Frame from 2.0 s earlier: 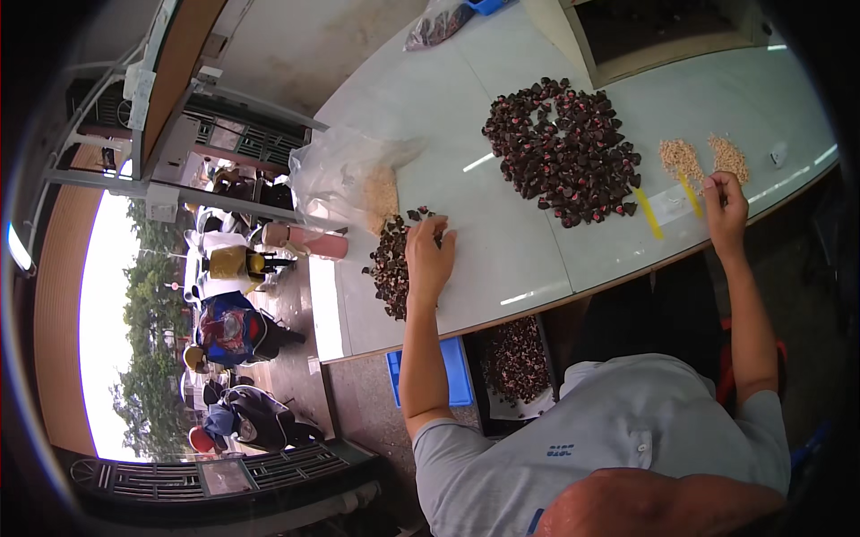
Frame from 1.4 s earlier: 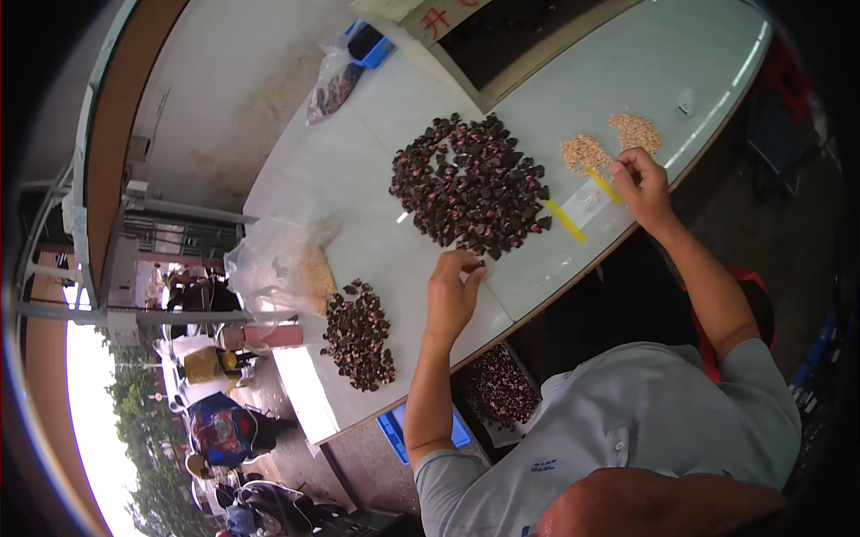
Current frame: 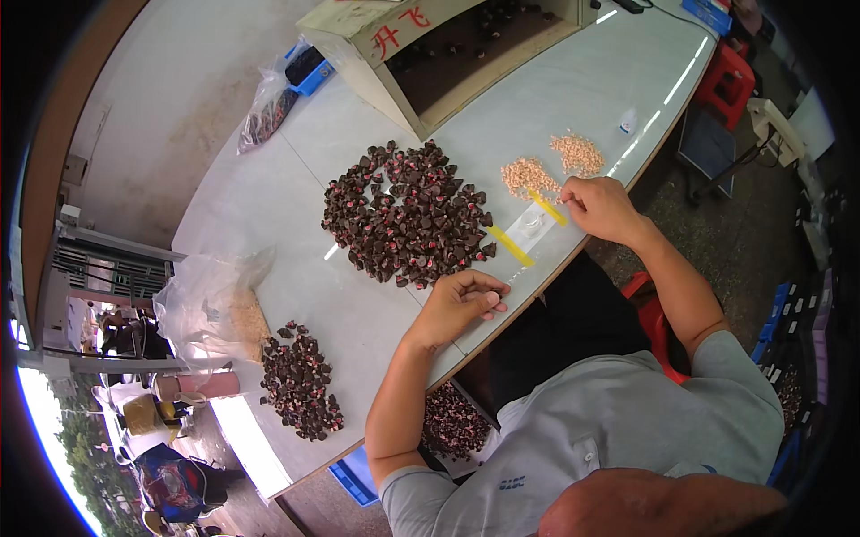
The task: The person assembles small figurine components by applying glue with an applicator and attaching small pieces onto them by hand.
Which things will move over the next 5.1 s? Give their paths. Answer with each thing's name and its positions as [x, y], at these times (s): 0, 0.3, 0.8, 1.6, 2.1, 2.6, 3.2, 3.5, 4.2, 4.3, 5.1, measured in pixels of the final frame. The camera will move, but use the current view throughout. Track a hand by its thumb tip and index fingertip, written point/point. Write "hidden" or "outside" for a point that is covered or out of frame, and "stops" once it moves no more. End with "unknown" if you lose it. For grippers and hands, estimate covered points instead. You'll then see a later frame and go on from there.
right hand: [574, 199]/[571, 195] [576, 203]/[573, 199] [566, 206]/[569, 204] [511, 286]/[513, 280] [517, 285]/[519, 281] [543, 215]/[548, 214] [536, 231]/[540, 227] [518, 277]/[519, 272] [519, 274]/[521, 269] [536, 248]/[536, 245] [588, 178]/[583, 174]

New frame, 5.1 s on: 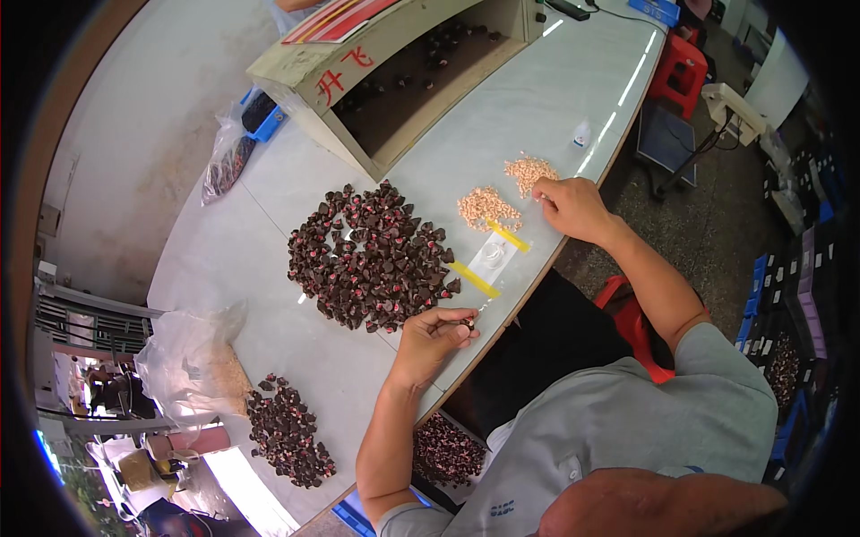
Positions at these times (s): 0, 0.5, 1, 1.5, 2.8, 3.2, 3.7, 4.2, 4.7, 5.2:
right hand: [547, 199]/[542, 195] [544, 199]/[542, 197] [547, 196]/[548, 194] [545, 200]/[547, 197] [480, 315]/[480, 310] [483, 316]/[482, 312] [508, 251]/[508, 249] [505, 239]/[508, 238] [481, 303]/[484, 299] [475, 309]/[478, 299]

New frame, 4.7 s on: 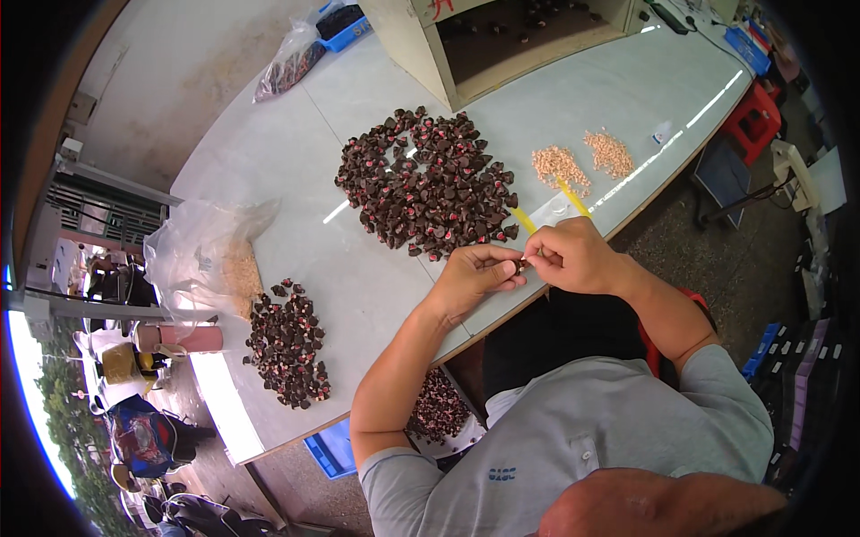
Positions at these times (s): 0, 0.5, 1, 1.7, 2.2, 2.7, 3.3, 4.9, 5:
small dark brown figurine component: [519, 266] [516, 268] [510, 269] [503, 274] [506, 273] [506, 276] [515, 269] hidden hidden
left hand: [514, 263]/[521, 254] [513, 264]/[520, 258] [507, 265]/[515, 258] [501, 271]/[509, 261] [502, 271]/[510, 261] [501, 274]/[509, 264] [509, 264]/[515, 259] [412, 265]/[412, 254] [420, 264]/[421, 253]
right hand: [535, 256]/[540, 252] [526, 260]/[533, 251] [584, 208]/[582, 219] unknown

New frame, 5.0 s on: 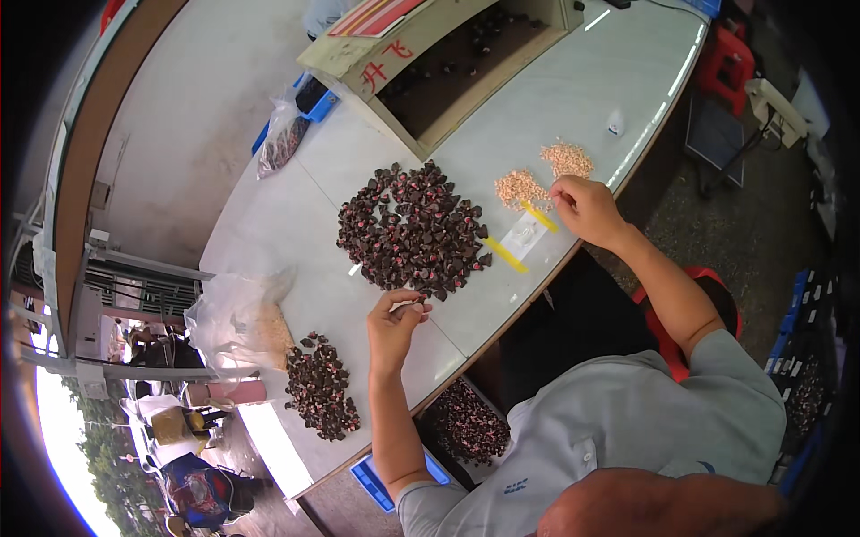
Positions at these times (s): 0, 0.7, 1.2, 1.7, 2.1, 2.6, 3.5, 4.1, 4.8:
small dark brown figurine component: [422, 302] [492, 300] [502, 300] [497, 302] [500, 306] [505, 312] [505, 301] [502, 289] [496, 293]
left hand: [417, 303]/[417, 294] [488, 300]/[494, 289] [500, 302]/[505, 297] [495, 296]/[499, 294] [501, 306]/[503, 302] [502, 309]/[504, 307] [503, 303]/[509, 292] [496, 290]/[505, 282] [490, 291]/[497, 283]
right hand: [559, 196]/[560, 195] [565, 206]/[570, 203] [506, 293]/[506, 284] [513, 286]/[506, 277] [515, 291]/[518, 285] [510, 305]/[512, 299] [539, 227]/[543, 224] [532, 236]/[533, 234] [504, 288]/[505, 284]

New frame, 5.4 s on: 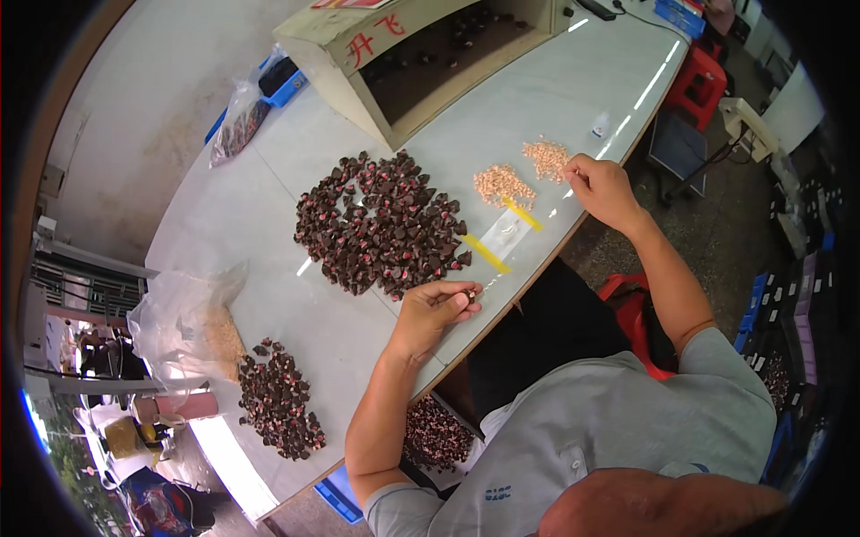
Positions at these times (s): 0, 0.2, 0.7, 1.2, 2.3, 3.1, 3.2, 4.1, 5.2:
small dark brown figurine component: [470, 297] [468, 297] [474, 297] [479, 308] [483, 314] [482, 302] [482, 300] [479, 294] [473, 299]
left hand: [466, 293]/[472, 284] [465, 294]/[471, 285] [469, 296]/[474, 286] [476, 299]/[481, 296] [480, 305]/[482, 305] [482, 302]/[486, 291] [481, 301]/[485, 289] [474, 293]/[480, 283] [467, 296]/[474, 290]
right hand: [569, 175]/[569, 175] [569, 181]/[568, 178] [564, 183]/[567, 182] [505, 287]/[509, 281] [491, 300]/[492, 296] [527, 207]/[530, 206] [523, 210]/[527, 208] [495, 277]/[496, 273] [506, 229]/[509, 223]

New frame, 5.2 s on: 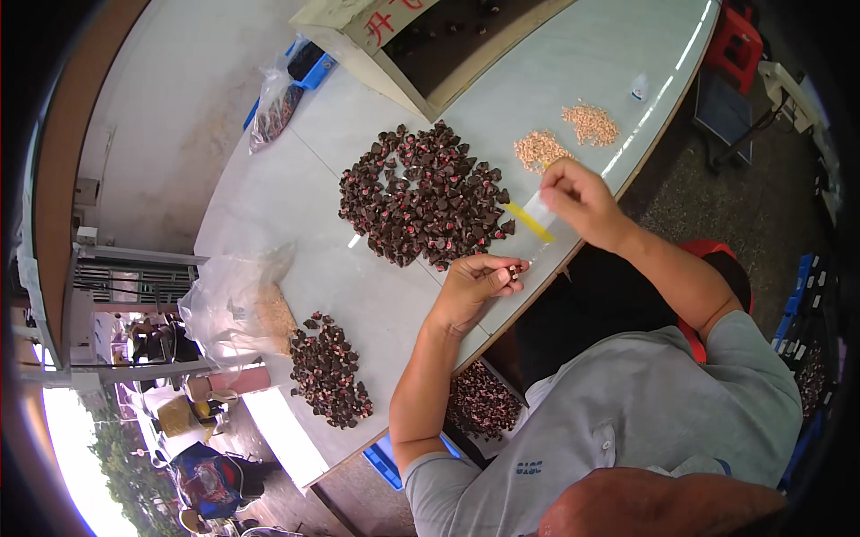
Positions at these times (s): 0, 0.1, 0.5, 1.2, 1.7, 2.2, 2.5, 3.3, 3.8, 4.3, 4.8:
small dark brown figurine component: [513, 271] [510, 271] [447, 261] hidden hidden hidden hidden hidden hidden hidden hidden
small dark brown figurine component: hidden hidden hidden hidden hidden [429, 287] [441, 283] [528, 267] stops
left hand: [507, 269]/[515, 262] [504, 269]/[511, 262] [439, 267]/[434, 249] [416, 292]/[402, 280] [435, 294]/[429, 289] [440, 284]/[426, 282] [453, 280]/[446, 269] [526, 267]/[530, 265] [524, 274]/[526, 271] [527, 276]/[530, 273] [523, 270]/[526, 258]
right hand: [542, 200]/[546, 193] [564, 163]/[565, 161] [583, 143]/[577, 142] [572, 150]/[571, 153] [569, 153]/[569, 156] [575, 165]/[575, 164] [567, 184]/[569, 180] [536, 255]/[540, 250] [537, 261]/[536, 255] [540, 264]/[541, 260] [566, 188]/[570, 185]

